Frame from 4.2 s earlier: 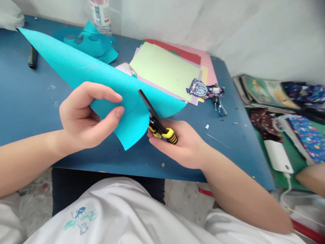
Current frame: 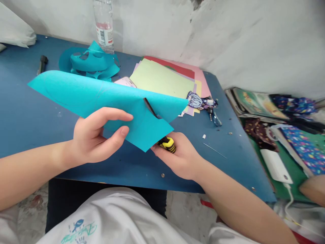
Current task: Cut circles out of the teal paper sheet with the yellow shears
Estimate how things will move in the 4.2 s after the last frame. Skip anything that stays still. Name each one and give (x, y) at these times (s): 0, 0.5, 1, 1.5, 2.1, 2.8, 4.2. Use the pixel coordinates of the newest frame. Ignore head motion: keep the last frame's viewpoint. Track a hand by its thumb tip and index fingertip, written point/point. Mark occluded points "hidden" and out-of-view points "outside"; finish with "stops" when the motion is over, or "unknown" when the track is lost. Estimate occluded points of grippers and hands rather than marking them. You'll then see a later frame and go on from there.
left hand: (127, 128)/(135, 123) (123, 125)/(131, 124) (122, 126)/(132, 123) (128, 129)/(134, 122) (127, 134)/(136, 124) (125, 131)/(132, 124) (123, 134)/(135, 121)
right hand: (151, 145)/(156, 152) (151, 146)/(158, 152) (150, 146)/(159, 152) (150, 146)/(158, 151) (153, 146)/(157, 151) (153, 148)/(158, 152) (153, 154)/(156, 151)

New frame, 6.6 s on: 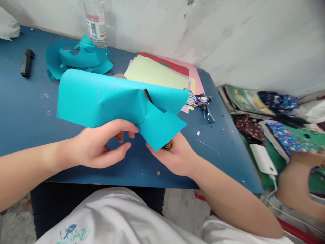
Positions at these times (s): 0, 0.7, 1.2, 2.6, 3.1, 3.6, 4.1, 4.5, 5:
teal paper sheet with drawn circles: (119, 103) (121, 103) (126, 104) (119, 106) (120, 106) (123, 109) (128, 110) (138, 114) (141, 110)
yellow and black shears: (159, 123) (159, 125) (157, 126) (159, 125) (158, 126) (157, 127) (156, 127) stops
left hand: (125, 146)/(139, 136) (126, 145)/(139, 136) (127, 148)/(140, 141) (125, 141)/(135, 135) (127, 142)/(135, 137) (127, 141)/(136, 142) (127, 143)/(137, 145) stops

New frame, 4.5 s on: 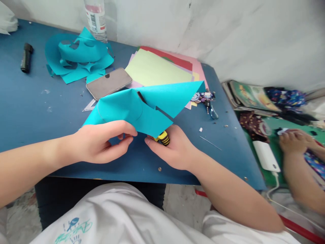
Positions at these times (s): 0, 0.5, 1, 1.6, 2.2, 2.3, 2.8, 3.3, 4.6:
teal paper sheet with drawn circles: (140, 108) (142, 105) (120, 102) (116, 103) (112, 103) (112, 102) (108, 92) (101, 78) (104, 96)
left hand: (128, 140)/(137, 142) (128, 139)/(138, 142) (125, 134)/(135, 134) (124, 134)/(136, 138) (123, 136)/(131, 142) (123, 135)/(133, 138) (122, 119)/(125, 119) (124, 125)/(114, 81) (125, 132)/(123, 90)

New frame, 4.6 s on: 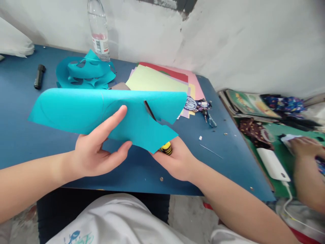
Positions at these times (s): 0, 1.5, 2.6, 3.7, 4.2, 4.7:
teal paper sheet with drawn circles: (109, 112) (106, 105) (106, 106) (104, 113) (102, 118) (101, 123)
left hand: (128, 143)/(126, 108) (121, 147)/(128, 112) (121, 137)/(134, 131) (118, 147)/(134, 147) unknown
right hand: (145, 153)/(155, 153) (149, 153)/(153, 151) (148, 155)/(154, 155) (148, 153)/(147, 152) (151, 154)/(150, 153) (148, 154)/(144, 149)

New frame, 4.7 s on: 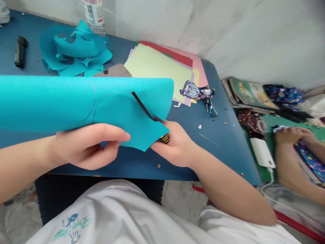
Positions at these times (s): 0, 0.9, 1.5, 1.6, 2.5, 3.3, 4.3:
teal paper sheet with drawn circles: (91, 105) (91, 82) (94, 84) (93, 82) hidden (94, 75) (95, 72)
yellow and black shears: (153, 119) (158, 118) (159, 116) (159, 116) (160, 116) (159, 115) (158, 118)
left hand: (118, 143)/(127, 147) (115, 127)/(126, 135) (115, 130)/(130, 137) (114, 130)/(128, 136) unknown
right hand: (146, 141)/(142, 136) (144, 140)/(141, 139) (143, 139)/(138, 137) (143, 140)/(142, 140) (143, 141)/(149, 144) (143, 140)/(147, 143) (140, 141)/(146, 140)

